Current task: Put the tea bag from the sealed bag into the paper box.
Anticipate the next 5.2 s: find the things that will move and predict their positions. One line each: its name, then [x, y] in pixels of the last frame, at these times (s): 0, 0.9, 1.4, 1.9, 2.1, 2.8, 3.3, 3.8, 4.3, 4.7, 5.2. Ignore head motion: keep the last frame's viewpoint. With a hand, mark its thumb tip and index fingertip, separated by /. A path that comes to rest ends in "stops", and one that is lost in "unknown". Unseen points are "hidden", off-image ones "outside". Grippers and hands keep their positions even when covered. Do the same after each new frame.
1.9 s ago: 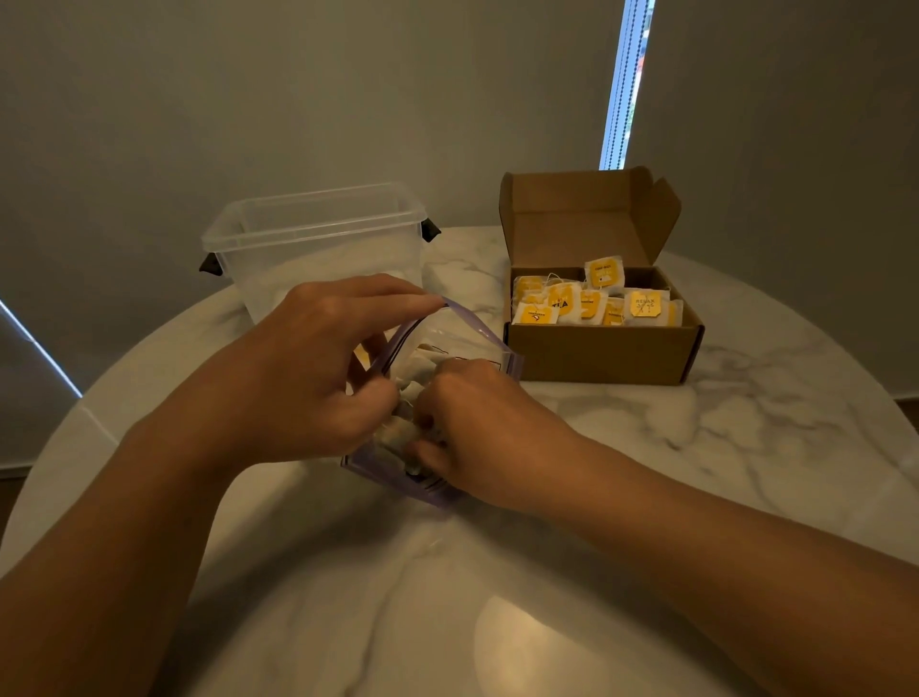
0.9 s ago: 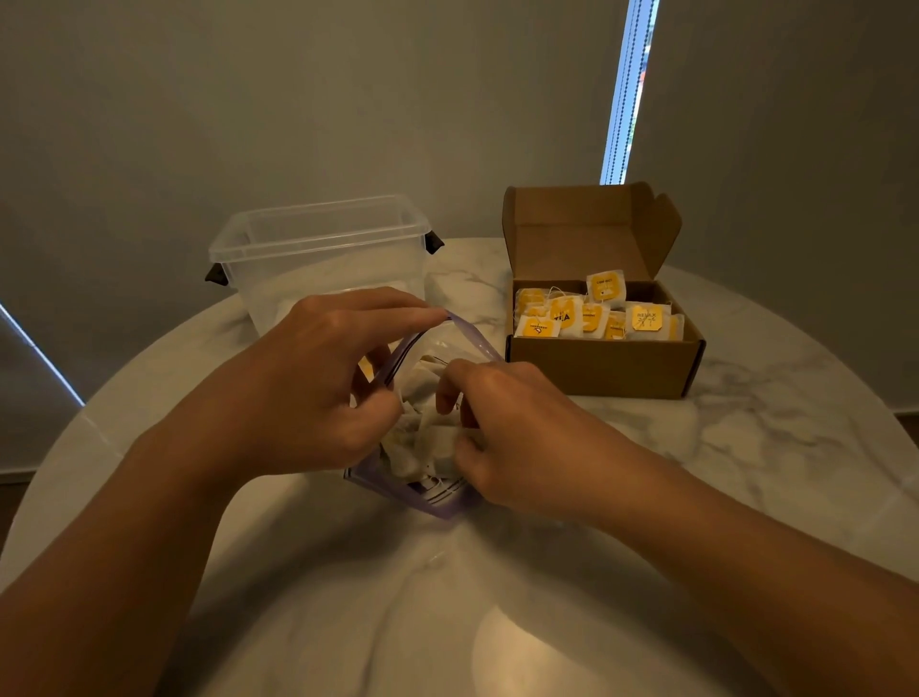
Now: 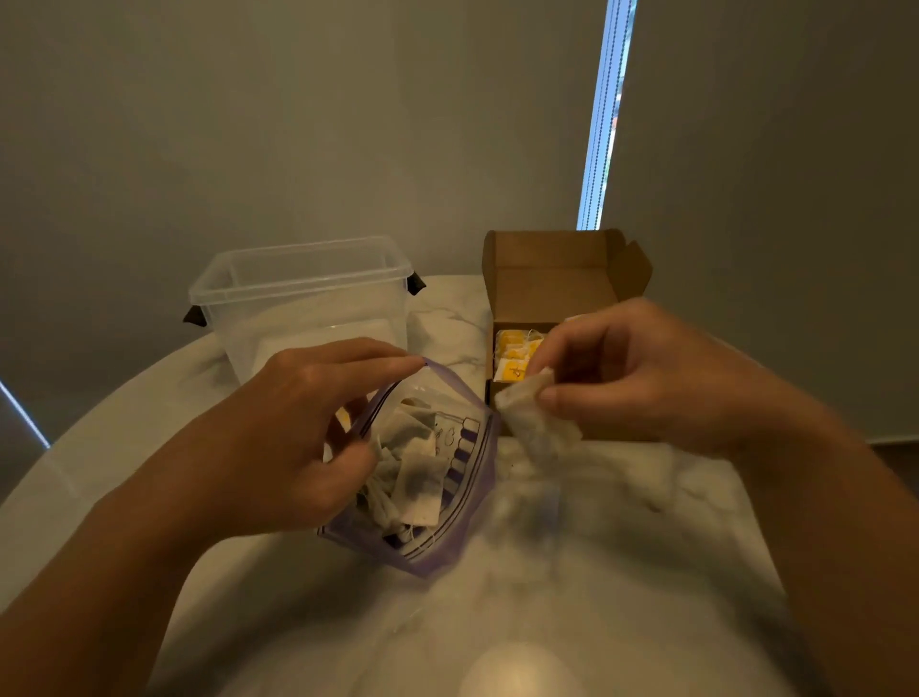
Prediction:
purple-rimmed zip bag: [414, 469] [416, 465] [412, 468] [406, 466] [404, 468] [407, 465] [421, 467] [427, 460] [438, 459] [431, 455] [413, 461]
white tea bag with yellow tag: [536, 415] [519, 334] stops
white tea bag with yellow tag: hidden hidden hidden hidden hidden [432, 452] [501, 395] [628, 309] [607, 363] stops
left hand: [373, 436]/[439, 360] [369, 432]/[439, 361] [377, 435]/[445, 362] [385, 438]/[449, 369] [385, 438]/[448, 367] [388, 436]/[448, 364] [393, 432]/[445, 363] [379, 433]/[455, 361] [388, 434]/[472, 354] [390, 423]/[457, 356] [390, 425]/[447, 361]
right hand: [536, 405]/[523, 393] [534, 319]/[531, 296] [460, 457]/[443, 434] [411, 501]/[402, 467] [420, 509]/[416, 472] [431, 435]/[423, 409] [523, 365]/[509, 356] [646, 292]/[639, 283] [615, 323]/[604, 307] [668, 286]/[647, 277] [457, 459]/[434, 444]

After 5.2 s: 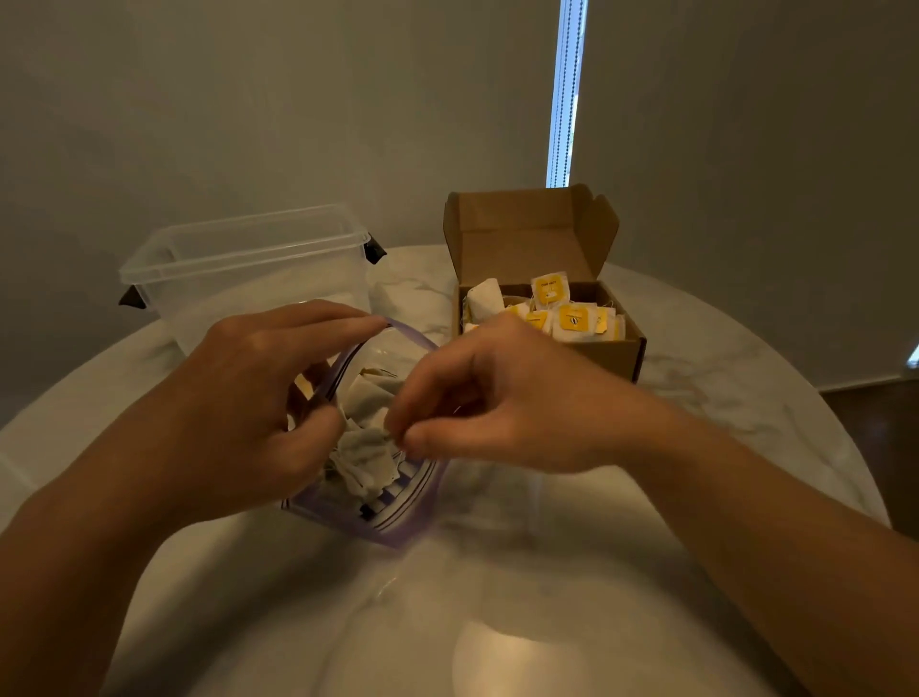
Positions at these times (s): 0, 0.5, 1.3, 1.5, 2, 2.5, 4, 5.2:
purple-rimmed zip bag: [368, 434] [378, 400] [369, 437] [379, 434] [385, 434] [383, 436] [372, 441] [384, 430]
white tea bag with yellow tag: hidden hidden [398, 409] [483, 319] [534, 266] hidden [515, 301] [515, 301]
white tea bag with yellow tag: hidden hidden hidden hidden hidden hidden [387, 445] [481, 296]
right hand: [415, 429]/[391, 416] [316, 455]/[328, 442] [407, 373]/[387, 366] [492, 293]/[483, 283] [546, 244]/[542, 238] [537, 294]/[522, 287] [406, 403]/[383, 388] [483, 271]/[475, 268]

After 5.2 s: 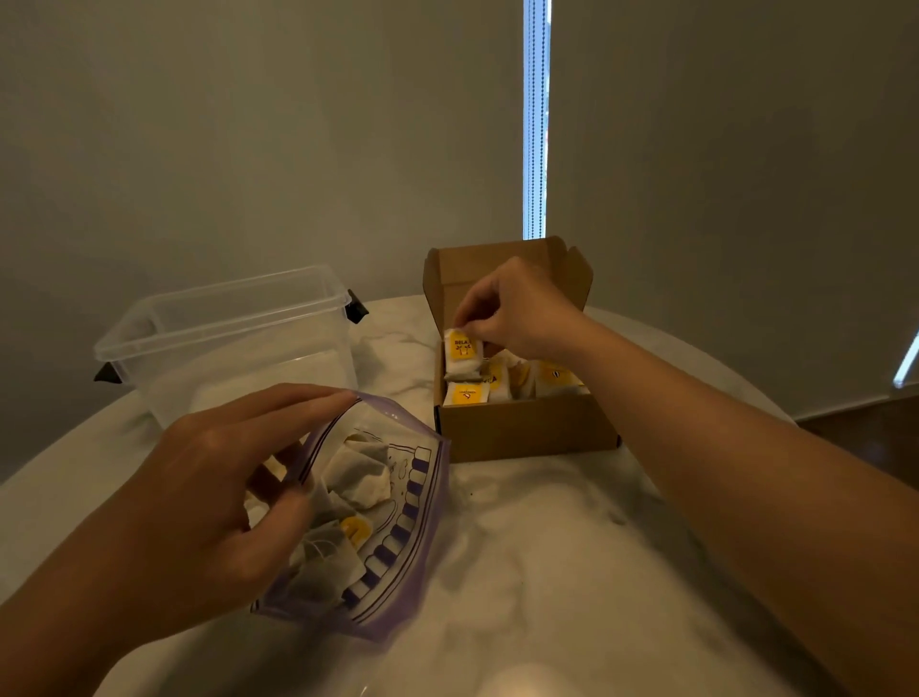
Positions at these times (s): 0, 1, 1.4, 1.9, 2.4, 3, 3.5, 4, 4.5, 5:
purple-rimmed zip bag: [359, 514] [347, 519] [342, 510] [343, 505] [341, 514] [338, 531] [355, 525] [351, 520] [333, 529] [332, 507]
white tea bag with yellow tag: hidden hidden hidden hidden hidden [377, 494] [547, 299] [518, 346] stops
left hand: [310, 481]/[380, 393] [308, 488]/[368, 401] [304, 491]/[371, 400] [297, 492]/[364, 402] [299, 489]/[368, 401] [305, 488]/[364, 407] [307, 490]/[379, 406] [298, 484]/[380, 390] [306, 487]/[364, 402] [300, 492]/[366, 395]
right hand: [462, 328]/[454, 325] [387, 481]/[369, 464] [338, 581]/[314, 554] [320, 612]/[299, 617] [345, 630]/[294, 592] [393, 464]/[365, 456] [550, 281]/[540, 269] [545, 283]/[537, 267] [402, 500]/[359, 478] [349, 559]/[316, 535]

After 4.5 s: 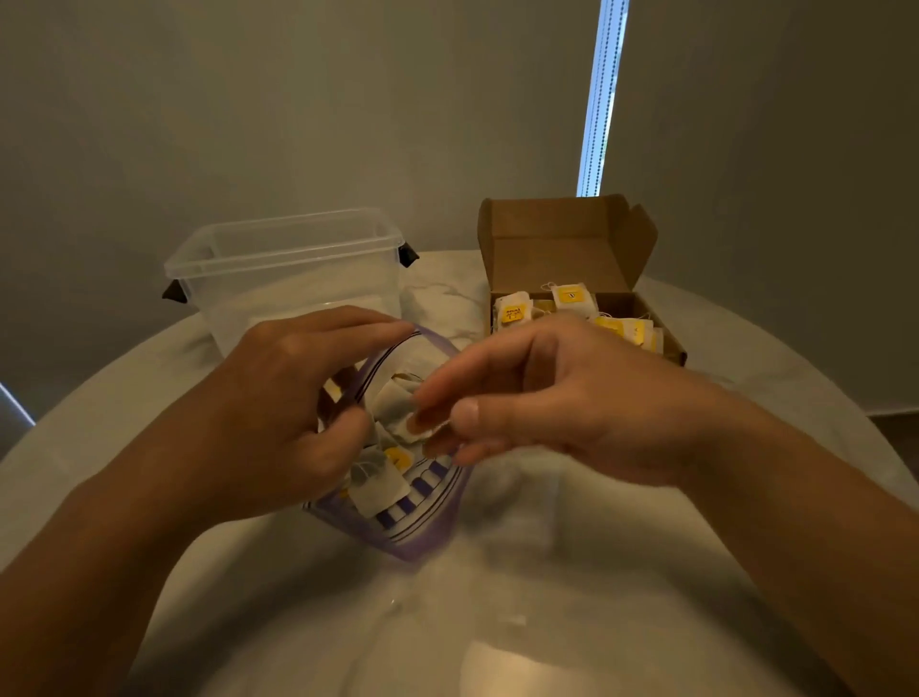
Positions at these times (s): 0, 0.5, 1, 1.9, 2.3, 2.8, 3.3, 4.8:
purple-rimmed zip bag: [393, 446] [394, 424] [393, 423] [387, 443] [400, 442] stops
white tea bag with yellow tag: [376, 484] hidden hidden [426, 475] [520, 322] [580, 176] [521, 323] [518, 312]
left hand: [373, 402]/[427, 331] [369, 404]/[430, 324] [364, 402]/[430, 326] [363, 398]/[423, 324] [373, 392]/[426, 327] [371, 393]/[429, 327] [373, 391]/[431, 323] [394, 397]/[441, 331]
right hand: [464, 423]/[423, 400] [396, 482]/[364, 458] [398, 489]/[368, 446] [425, 442]/[396, 429] [547, 278]/[530, 264] [590, 131]/[582, 114] [527, 297]/[517, 284] [400, 462]/[394, 422]

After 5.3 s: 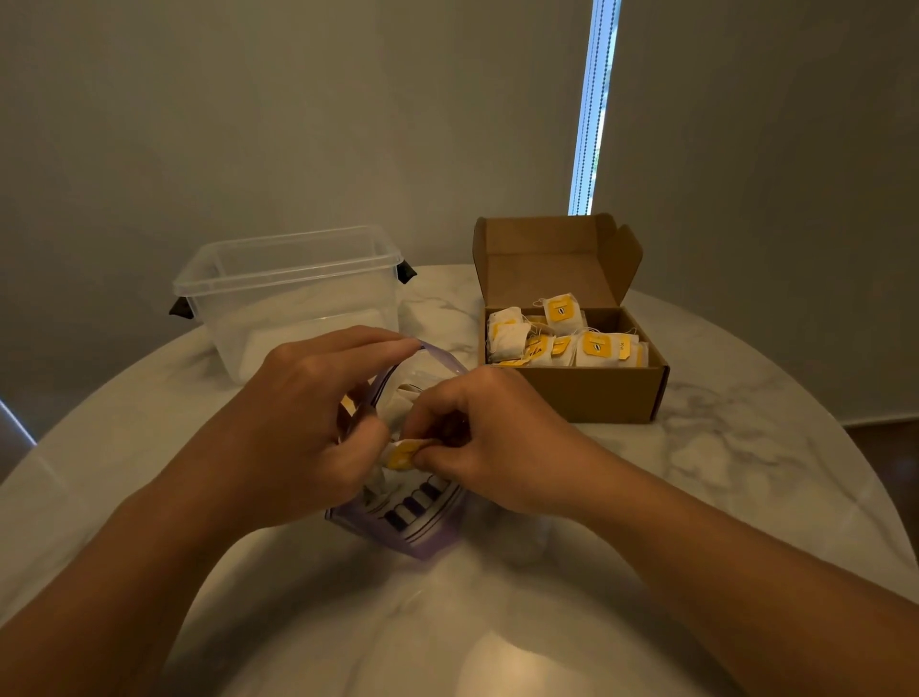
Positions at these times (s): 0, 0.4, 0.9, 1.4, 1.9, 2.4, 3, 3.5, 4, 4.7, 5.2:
purple-rimmed zip bag: [402, 453] [417, 447] [422, 448] [423, 447] [422, 447] [402, 451] [398, 448] [403, 445] [400, 449] [418, 444] [420, 444]
white tea bag with yellow tag: [402, 460] [478, 366] [624, 296] [504, 341] stops
white tea bag with yellow tag: hidden hidden hidden hidden hidden hidden hidden hidden [447, 453] [600, 302] [573, 335]
left hand: [395, 410]/[435, 348] [397, 406]/[430, 348] [390, 404]/[434, 346] [388, 403]/[436, 346] [387, 408]/[429, 344] [381, 418]/[431, 352] [372, 415]/[422, 349] [373, 414]/[428, 349] [375, 411]/[422, 345] [379, 404]/[426, 341] [384, 409]/[425, 346]
right hand: [404, 457]/[392, 437] [497, 364]/[476, 345] [629, 286]/[628, 269] [498, 332]/[492, 307] [504, 346]/[504, 335] [386, 455]/[388, 444] [385, 448]/[406, 440] [374, 452]/[372, 414] [443, 429]/[428, 421] [603, 290]/[600, 269] [588, 312]/[580, 288]

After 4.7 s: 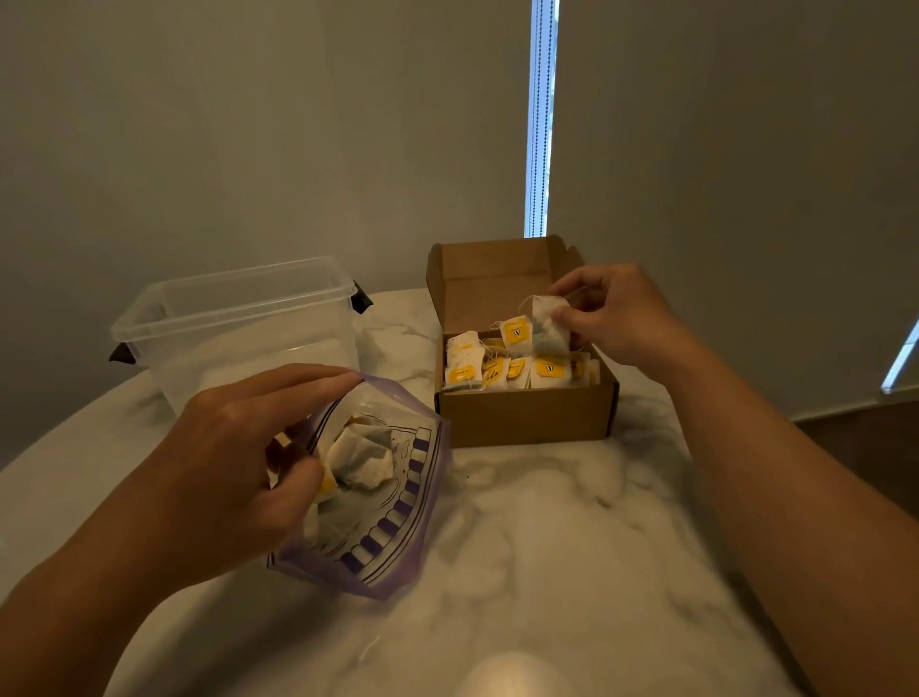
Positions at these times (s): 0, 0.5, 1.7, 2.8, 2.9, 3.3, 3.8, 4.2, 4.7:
purple-rimmed zip bag: [366, 486] [369, 486] [351, 478] [361, 482] [361, 482] [362, 480] [342, 480] [347, 478] [363, 472]
white tea bag with yellow tag: [550, 325] [526, 359] [518, 367] stops
right hand: [552, 312]/[547, 293] [539, 335]/[530, 312] [326, 480]/[322, 470] [489, 327]/[478, 317] [491, 338]/[477, 330] [489, 318]/[478, 304] [341, 483]/[324, 468] [339, 506]/[331, 484] [334, 509]/[338, 510]

